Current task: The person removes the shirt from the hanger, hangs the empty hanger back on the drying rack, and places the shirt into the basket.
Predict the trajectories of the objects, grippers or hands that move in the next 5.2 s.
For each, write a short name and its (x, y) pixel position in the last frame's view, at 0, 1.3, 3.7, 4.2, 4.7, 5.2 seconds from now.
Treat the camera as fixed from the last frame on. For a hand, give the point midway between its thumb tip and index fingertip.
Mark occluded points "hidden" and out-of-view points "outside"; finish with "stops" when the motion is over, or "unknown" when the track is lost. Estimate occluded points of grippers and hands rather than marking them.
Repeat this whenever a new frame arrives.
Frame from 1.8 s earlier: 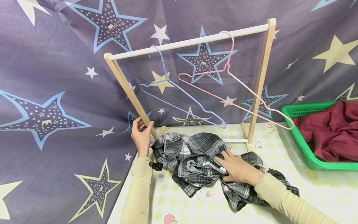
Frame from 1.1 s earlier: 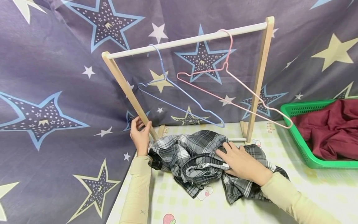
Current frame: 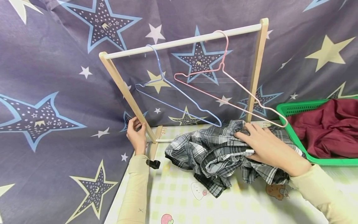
black and grey plaid shirt: (229, 154) (266, 148) hidden (319, 115) stops
right hand: (235, 146) (276, 138) unknown

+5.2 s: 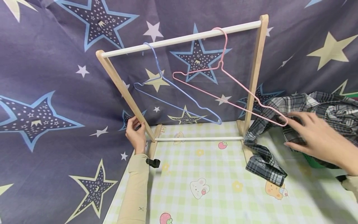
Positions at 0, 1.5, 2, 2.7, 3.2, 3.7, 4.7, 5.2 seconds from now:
black and grey plaid shirt: (314, 112) (312, 126) (316, 119) (321, 125) (323, 126) (324, 126) (315, 127) (320, 129)
right hand: (274, 132) (250, 155) (272, 135) (328, 111) unknown

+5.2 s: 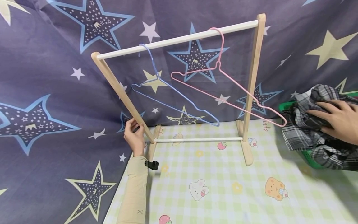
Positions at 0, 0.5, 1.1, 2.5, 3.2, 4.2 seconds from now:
black and grey plaid shirt: (321, 128) (322, 129) (323, 130) (324, 125) (324, 126) (329, 117)
right hand: (306, 116) (314, 124) (307, 127) (331, 132) (320, 123) (285, 129)

